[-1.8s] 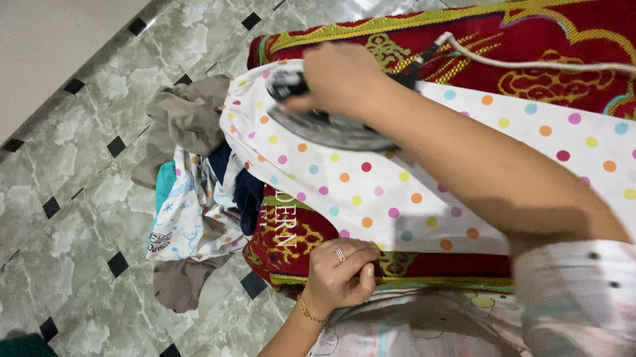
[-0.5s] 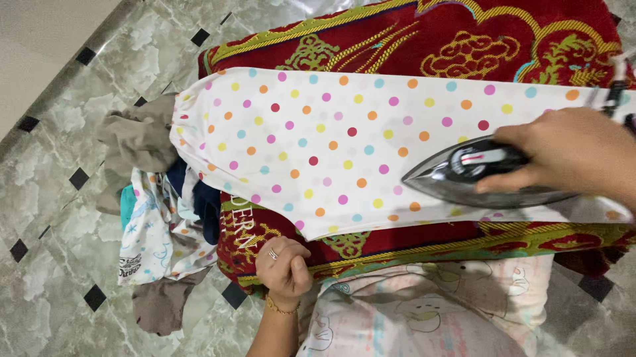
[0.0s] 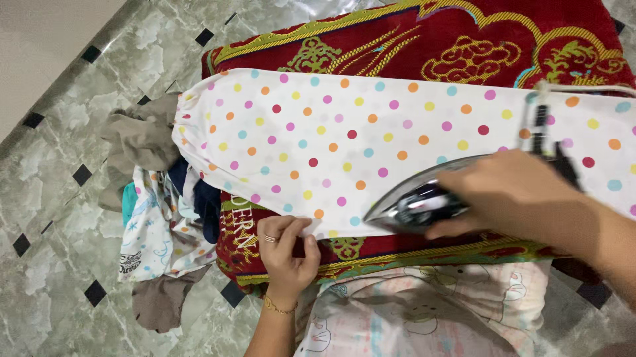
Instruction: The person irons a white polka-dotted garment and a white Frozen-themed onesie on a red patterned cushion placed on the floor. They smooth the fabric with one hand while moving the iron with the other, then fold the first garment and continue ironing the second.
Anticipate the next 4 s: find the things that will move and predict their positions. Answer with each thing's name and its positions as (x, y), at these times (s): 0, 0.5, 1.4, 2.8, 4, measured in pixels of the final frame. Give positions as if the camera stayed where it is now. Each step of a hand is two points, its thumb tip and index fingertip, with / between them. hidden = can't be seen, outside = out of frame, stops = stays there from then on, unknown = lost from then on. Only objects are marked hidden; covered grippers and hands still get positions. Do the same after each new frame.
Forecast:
black and silver iron: (449, 200) (437, 122) (317, 107) (284, 156) (555, 200)
left hand: (310, 235)/(307, 221) (342, 240)/(340, 229) (345, 239)/(344, 228) (331, 249)/(332, 241) (427, 235)/(414, 177)
right hand: (440, 238)/(451, 194) (406, 136)/(445, 98) (279, 116)/(316, 80) (243, 177)/(273, 143) (539, 224)/(560, 181)

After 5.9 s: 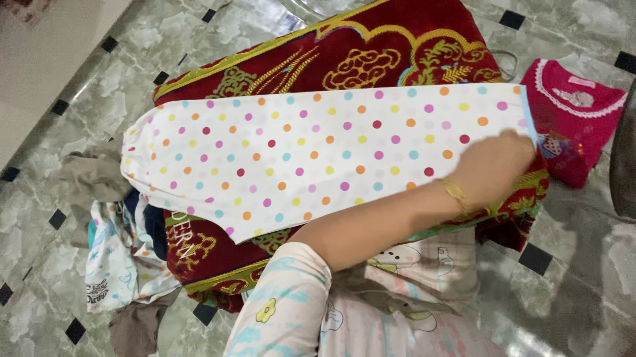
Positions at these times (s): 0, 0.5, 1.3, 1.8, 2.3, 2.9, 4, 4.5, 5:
black and silver iron: hidden hidden (401, 172) (325, 112) (364, 171) (359, 180) (377, 176) (313, 105) (385, 170)
white polka-dotted pants: (323, 154) (261, 166) (247, 167) stops
left hand: (510, 161)/(515, 146) (280, 152)/(275, 140) (282, 156)/(265, 151) (284, 168)/(264, 156) (279, 183)/(261, 171) (226, 137)/(223, 142) (271, 170)/(257, 194) (287, 184)/(263, 202) (287, 187)/(262, 206)

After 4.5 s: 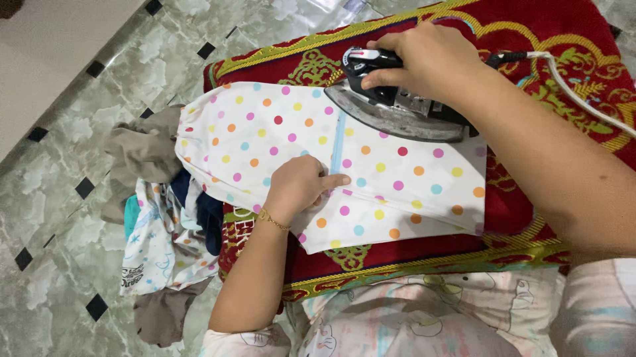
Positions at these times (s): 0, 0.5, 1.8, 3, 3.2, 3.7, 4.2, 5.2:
black and silver iron: (399, 101) (479, 187) (403, 116) (427, 205) (470, 222) (453, 92) (492, 77) (584, 43)
left hand: (350, 183)/(320, 198) (351, 187)/(321, 203) (348, 187)/(320, 198) (284, 117)/(280, 130) (292, 123)/(286, 134) (420, 230)/(382, 170) (414, 246)/(373, 172) (192, 122)/(176, 131)
right hand: (367, 94)/(377, 48) (460, 191)/(461, 141) (368, 100)/(385, 62) (395, 211)/(395, 161) (450, 225)/(450, 174) (422, 68)/(445, 24) unknown

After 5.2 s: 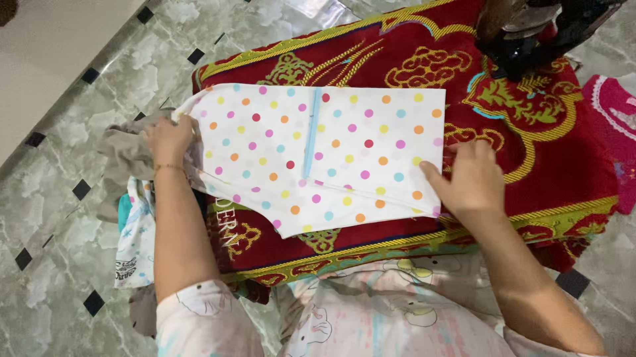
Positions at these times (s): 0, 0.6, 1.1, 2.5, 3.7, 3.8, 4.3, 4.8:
black and silver iron: (532, 32) (532, 32) (532, 32) (532, 32) (532, 32) (532, 32) (532, 32) (551, 22)
white polka-dotted pants: (310, 155) (356, 157) (456, 192) (346, 170) (409, 150) stops
left hand: (187, 117)/(171, 127) (199, 108)/(188, 98) (377, 121)/(354, 96) (303, 139)/(270, 141) (395, 114)/(372, 78) (390, 114)/(368, 79) (356, 139)/(323, 104) (394, 237)/(372, 185)
right hand: (425, 165)/(457, 148) (511, 164)/(502, 140) (616, 167)/(621, 112) (390, 144)/(402, 97) (400, 105)/(410, 67) (400, 106)/(410, 69) (490, 95)/(528, 68) outside

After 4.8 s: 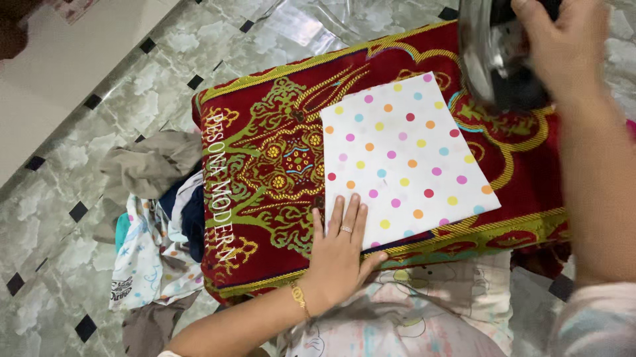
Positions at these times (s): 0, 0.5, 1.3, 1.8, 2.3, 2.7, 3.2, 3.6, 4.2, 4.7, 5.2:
black and silver iron: (507, 50) (458, 184) (479, 201) (433, 101) (458, 192) (378, 111) (402, 206) (348, 135) (386, 219) (372, 239) (353, 229)
left hand: (384, 250)/(360, 200) (378, 130)/(360, 97) (371, 131)/(355, 99) (369, 129)/(353, 98) (354, 124)/(338, 97) (302, 91)/(297, 89) (281, 87)/(278, 89) (267, 82)/(270, 86) (266, 81)/(270, 85) (261, 81)/(266, 82) (260, 84)/(266, 84)
right hand: (524, 11)/(526, 19) (452, 151)/(472, 118) (471, 167)/(498, 135) (423, 59)/(447, 41) (454, 156)/(474, 127) (362, 64)/(380, 51) (387, 182)/(404, 147) (323, 98)/(337, 79) (372, 204)/(384, 171) (350, 229)/(354, 188) (324, 230)/(323, 188)

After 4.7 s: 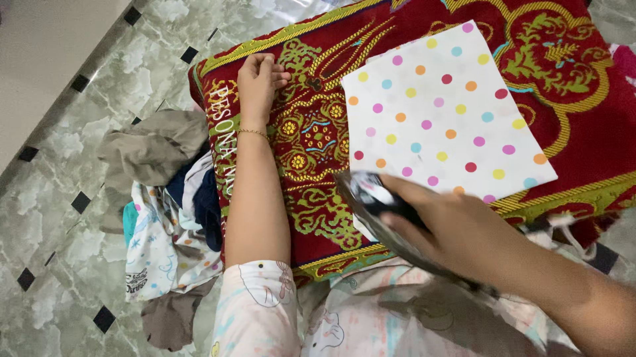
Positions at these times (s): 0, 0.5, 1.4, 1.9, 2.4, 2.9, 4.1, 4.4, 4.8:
black and silver iron: (407, 228) (384, 218) (389, 102) (494, 152) (482, 91) (508, 142) (417, 74) (443, 125) (406, 97)
left hand: (267, 57)/(273, 58) (267, 60)/(273, 61) (272, 59)/(273, 64) (398, 116)/(377, 77) (397, 119)/(375, 81) (398, 121)/(372, 80) (353, 89)/(340, 86) (347, 85)/(338, 89) (320, 70)/(318, 74)
right hand: (384, 219)/(383, 173) (353, 220)/(348, 174) (366, 75)/(375, 41) (488, 120)/(510, 86) (469, 49)/(493, 21) (502, 104)/(526, 74) (397, 28)/(415, 5) (424, 88)/(442, 58) (385, 61)/(403, 31)

